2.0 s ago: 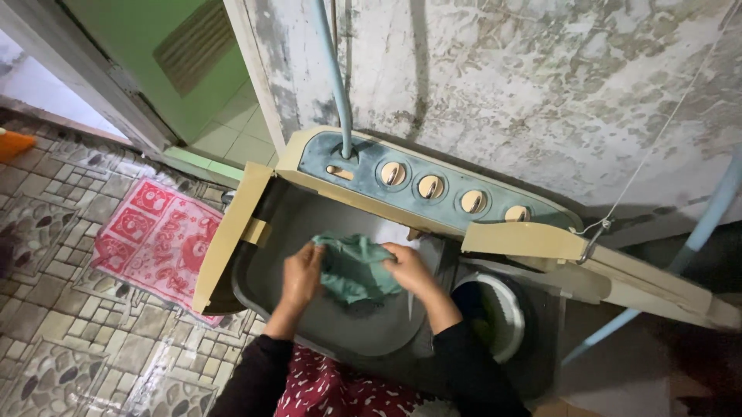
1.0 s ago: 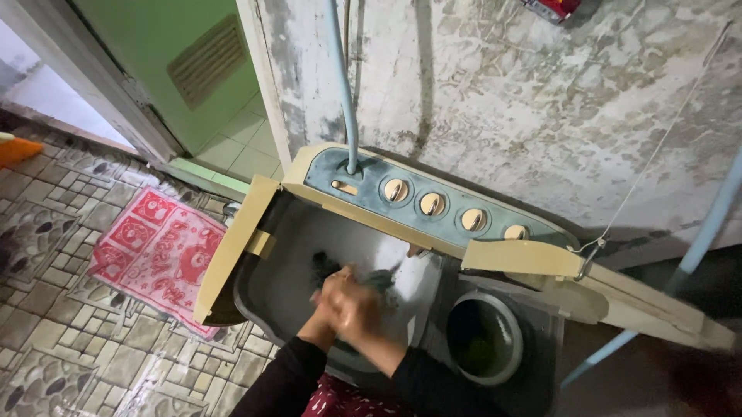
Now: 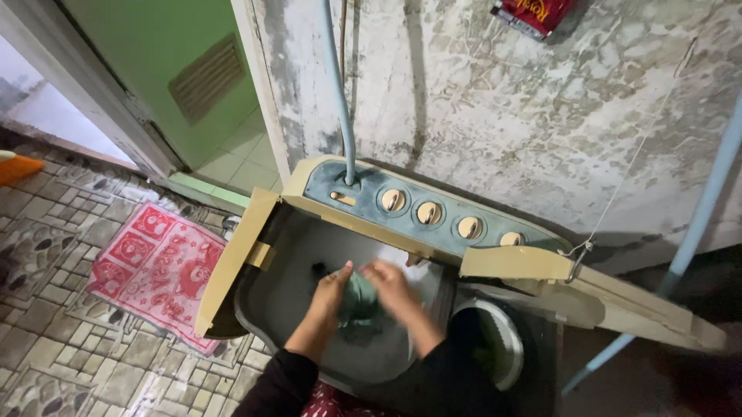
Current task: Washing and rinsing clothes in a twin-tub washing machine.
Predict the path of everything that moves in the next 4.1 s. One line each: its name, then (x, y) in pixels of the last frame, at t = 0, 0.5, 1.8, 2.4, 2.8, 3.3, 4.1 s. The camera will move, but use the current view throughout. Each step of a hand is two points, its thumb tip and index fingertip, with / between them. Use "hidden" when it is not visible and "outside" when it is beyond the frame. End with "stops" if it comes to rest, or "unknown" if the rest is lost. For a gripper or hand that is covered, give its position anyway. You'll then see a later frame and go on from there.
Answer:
green garment: (358, 301) (366, 326) (357, 323) (356, 323) (359, 328) (348, 260) (365, 302)
left hand: (355, 267)/(360, 280) (357, 278)/(364, 280) (363, 286)/(374, 282) (354, 260)/(361, 267) (360, 268)/(369, 269) (353, 262)/(363, 277) (359, 253)/(365, 270)
right hand: (364, 266)/(362, 274) (351, 261)/(362, 277) (359, 247)/(371, 266) (345, 261)/(366, 286) (350, 241)/(366, 260) (369, 256)/(366, 265) (375, 267)/(373, 265)

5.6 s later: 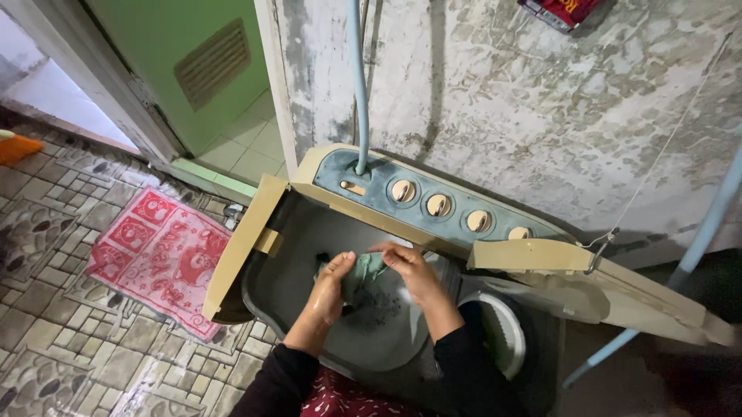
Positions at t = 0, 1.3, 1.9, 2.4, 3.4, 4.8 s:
green garment: (364, 276) (355, 293) (364, 280) (365, 281) (365, 285) (356, 288)
left hand: (351, 253)/(355, 262) (351, 263)/(362, 257) (348, 249)/(357, 265) (359, 251)/(364, 258) (361, 252)/(371, 253) (337, 260)/(347, 263)
right hand: (383, 251)/(378, 257) (358, 240)/(368, 263) (369, 231)/(373, 254) (348, 258)/(362, 271) (366, 263)/(362, 256) (345, 275)/(349, 276)

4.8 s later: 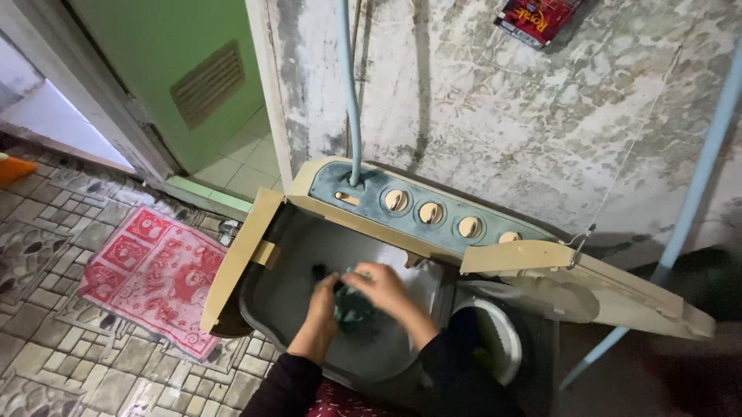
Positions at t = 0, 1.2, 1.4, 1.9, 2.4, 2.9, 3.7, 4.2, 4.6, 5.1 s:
green garment: (354, 302) (360, 287) (337, 296) (341, 289) (363, 294) (369, 286) (467, 351) (476, 365) stops
black garment: (320, 275) (320, 275) (320, 275) (320, 275) (320, 275) (320, 275) (320, 275) (326, 297) (325, 294) (326, 302)
left hand: (335, 276)/(344, 278) (330, 283)/(361, 308) (334, 276)/(361, 287) (334, 273)/(345, 273) (366, 288)/(375, 279) (389, 301)/(379, 286) (332, 334)/(322, 312) (310, 321)/(308, 310) (304, 319)/(302, 309) (327, 293)/(333, 298)
right hand: (342, 289)/(346, 291) (354, 268)/(366, 242) (322, 313)/(333, 307) (335, 296)/(347, 295) (360, 273)/(350, 254) (353, 245)/(365, 261) (469, 307)/(474, 321) (346, 323)/(347, 321) (334, 342)/(333, 334) (350, 295)/(356, 296)

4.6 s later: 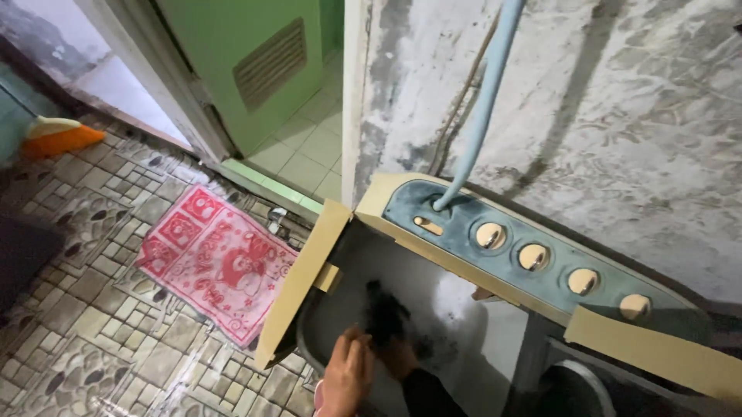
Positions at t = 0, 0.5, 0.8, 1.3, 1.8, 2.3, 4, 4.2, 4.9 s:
black garment: (384, 315) (421, 374) (424, 387) (439, 398) (450, 390) (458, 400) (429, 407) (449, 392) (431, 377)
left hand: (364, 349)/(363, 339) (389, 318)/(393, 322) (406, 322)/(418, 329) (423, 325)/(418, 325) (410, 313)/(414, 318) (426, 324)/(423, 318) (408, 326)/(413, 319) (418, 323)/(425, 327) (404, 325)/(403, 337)
right hand: (379, 352)/(377, 342) (418, 330)/(422, 328) (421, 325)/(424, 332) (433, 318)/(427, 319) (435, 327)/(441, 335) (436, 321)/(429, 318) (413, 340)/(418, 344) (434, 323)/(429, 321) (422, 333)/(430, 351)

